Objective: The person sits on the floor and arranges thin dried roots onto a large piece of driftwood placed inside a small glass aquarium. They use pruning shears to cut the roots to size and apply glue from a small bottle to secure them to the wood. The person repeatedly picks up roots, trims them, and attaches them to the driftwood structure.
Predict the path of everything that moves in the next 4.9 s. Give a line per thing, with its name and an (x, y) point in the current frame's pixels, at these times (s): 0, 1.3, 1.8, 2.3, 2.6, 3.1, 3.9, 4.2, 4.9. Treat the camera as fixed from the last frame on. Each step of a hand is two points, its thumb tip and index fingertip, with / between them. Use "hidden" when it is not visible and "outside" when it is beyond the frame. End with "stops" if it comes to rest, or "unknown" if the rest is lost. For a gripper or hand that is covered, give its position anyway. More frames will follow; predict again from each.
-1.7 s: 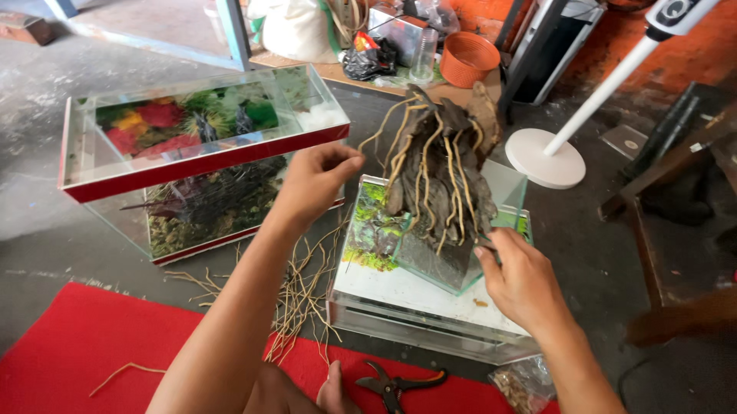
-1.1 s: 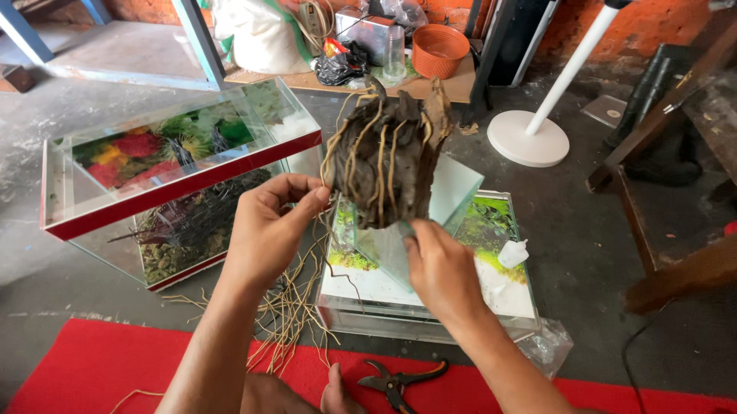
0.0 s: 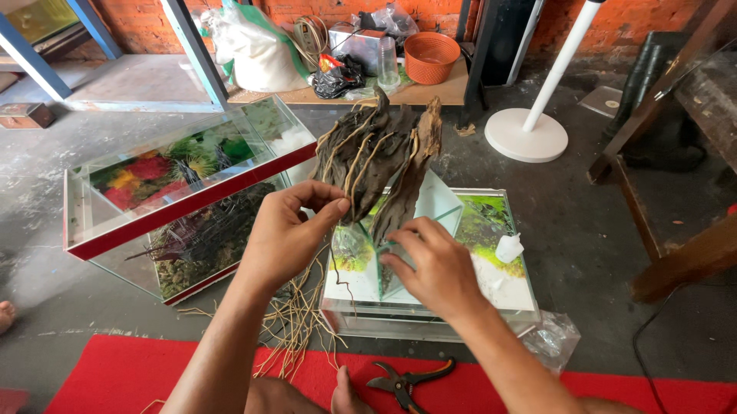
small glass aquarium: (403, 236) (385, 251) stops
thin dried root: (334, 259) (332, 249) (361, 224) (402, 154) (406, 155) (408, 156) (361, 169) (356, 172) (347, 178)
left hand: (345, 203)/(346, 201) (334, 208)/(335, 204) (369, 184)/(368, 179) (390, 168)/(390, 166) (392, 163)/(390, 164) (399, 159)/(401, 163) (334, 220)/(326, 208) (339, 223)/(332, 217) (332, 233)/(328, 222)
right hand: (385, 256)/(389, 240) (397, 249)/(413, 229) (406, 233)/(421, 216) (429, 185)/(436, 175) (434, 185)/(439, 175) (421, 159)/(421, 144) (402, 148)/(403, 150) (400, 153)/(400, 152) (391, 154)/(390, 153)

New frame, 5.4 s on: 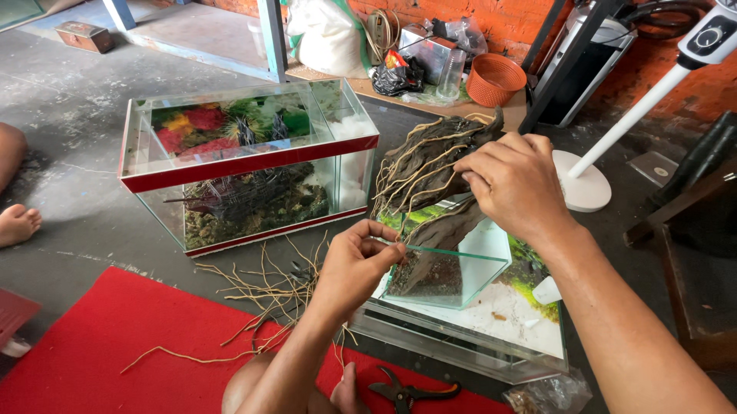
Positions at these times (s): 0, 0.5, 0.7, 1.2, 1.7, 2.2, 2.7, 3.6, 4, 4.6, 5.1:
thin dried root: (418, 195) (420, 191) (423, 184) (436, 174) (439, 169) (443, 166) (443, 165) (446, 166) (448, 167) (450, 169) (453, 173)
left hand: (406, 249)/(403, 240) (404, 246)/(401, 239) (400, 234)/(397, 229) (404, 219)/(404, 215) (405, 210)/(406, 207) (410, 211)/(412, 197) (410, 212)/(412, 196) (409, 213)/(411, 196) (411, 211)/(413, 197) (411, 210)/(413, 200) (412, 208)/(416, 204)
right hand: (466, 172)/(464, 170) (473, 175)/(470, 170) (476, 172)/(474, 167) (488, 167)/(486, 160) (493, 159)/(491, 153) (500, 157)/(496, 150) (495, 160)/(489, 152) (496, 156)/(498, 154) (499, 159)/(498, 161) stops

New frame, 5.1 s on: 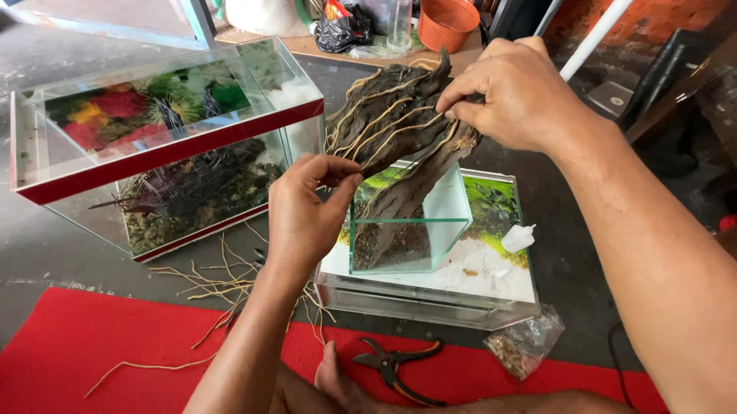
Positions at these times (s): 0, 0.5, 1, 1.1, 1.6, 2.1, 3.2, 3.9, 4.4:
small glass aquarium: (408, 227) (408, 227) (408, 227) (408, 227) (408, 227) (408, 227) (408, 227) (409, 220) (426, 217)
thin dried root: (397, 131) (398, 129) (405, 138) (402, 139) (397, 150) (397, 149) (417, 137) (417, 136) (433, 147)
left hand: (356, 178)/(359, 173) (356, 177)/(358, 173) (360, 182)/(361, 175) (359, 182)/(357, 173) (348, 197)/(341, 191) (342, 192)/(333, 185) (370, 173)/(369, 164) (369, 175)/(366, 165) (402, 193)/(394, 182)
right hand: (449, 112)/(442, 109) (451, 109)/(439, 106) (460, 117)/(448, 116) (461, 114)/(450, 118) (456, 116)/(448, 121) (457, 116)/(446, 120) (478, 130)/(477, 105) (363, 258)/(390, 213) (387, 258)/(427, 222)

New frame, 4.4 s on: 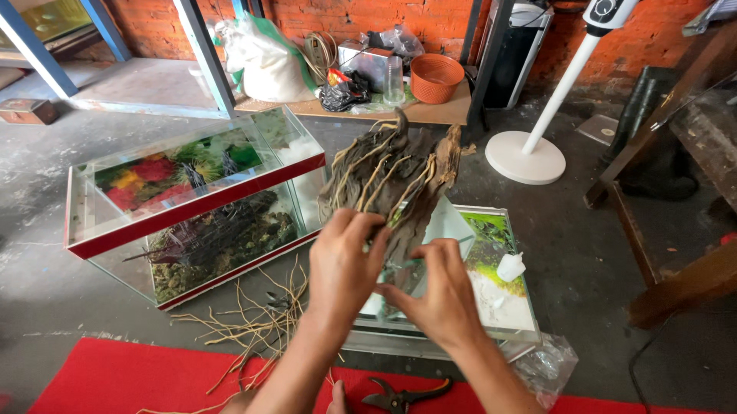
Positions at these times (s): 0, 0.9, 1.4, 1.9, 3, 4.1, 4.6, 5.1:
small glass aquarium: (415, 251) (429, 265) (417, 258) (417, 258) (423, 261) (429, 259) stops
large piece of driftwood: (394, 182) (402, 183) (400, 187) (400, 187) (400, 188) stops
thin dried root: (409, 190) (436, 197) (440, 207) (438, 215) (437, 213) (455, 404) outside (379, 371)
left hand: (386, 230)/(379, 221) (428, 238)/(422, 236) (431, 247)/(418, 251) (425, 281)/(414, 279) (423, 283)/(414, 280) (365, 396)/(359, 385) outside outside/(396, 405)
right hand: (379, 289)/(413, 255) (442, 179)/(451, 171) (443, 176)/(452, 168) (435, 186)/(442, 179) (432, 182)/(442, 176) (443, 353)/(440, 334) (439, 411)/(444, 391) (480, 323)/(470, 308)

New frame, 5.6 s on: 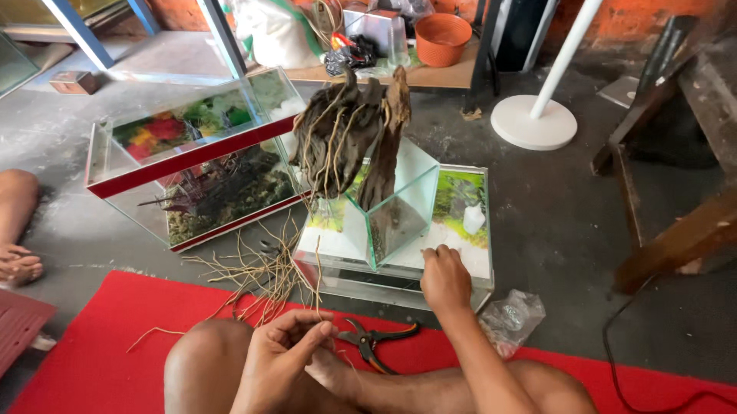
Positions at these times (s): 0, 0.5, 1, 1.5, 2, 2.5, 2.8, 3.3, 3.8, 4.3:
thin dried root: (318, 287) (333, 264) (406, 219) (396, 227) (399, 230) (410, 227) (407, 224) (417, 219) (425, 246) (419, 235)
left hand: (328, 327)/(332, 321) (338, 305)/(343, 301) (406, 262)/(408, 258) (415, 254)/(419, 251) (421, 263)/(422, 261) (426, 262)/(427, 270) (423, 258)/(422, 262) (425, 251)/(428, 260) (422, 265)/(415, 264) (414, 280)/(402, 271)
right hand: (434, 265)/(426, 252) (428, 244)/(421, 239) (435, 257)/(434, 243) (427, 258)/(433, 232) (427, 255)/(431, 229) (431, 267)/(438, 232) (429, 267)/(451, 219) (435, 276)/(440, 226) (491, 240)/(487, 232) (490, 240)/(490, 234)

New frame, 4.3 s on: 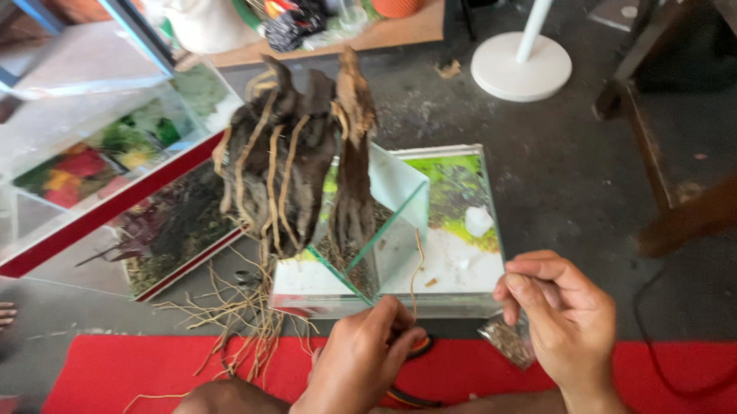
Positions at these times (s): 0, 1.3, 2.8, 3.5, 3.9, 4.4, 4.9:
thin dried root: (416, 274) (305, 174) (297, 222) stops
left hand: (420, 337)/(402, 328) (303, 209)/(305, 209) (306, 176)/(298, 156) (311, 162)/(309, 148) (305, 151)/(306, 147) stops
right hand: (513, 281)/(511, 273) (360, 316)/(376, 326) (336, 289)/(351, 296) (328, 287)/(344, 297) (327, 285)/(343, 294) (330, 285)/(343, 294) (326, 292)/(338, 298)

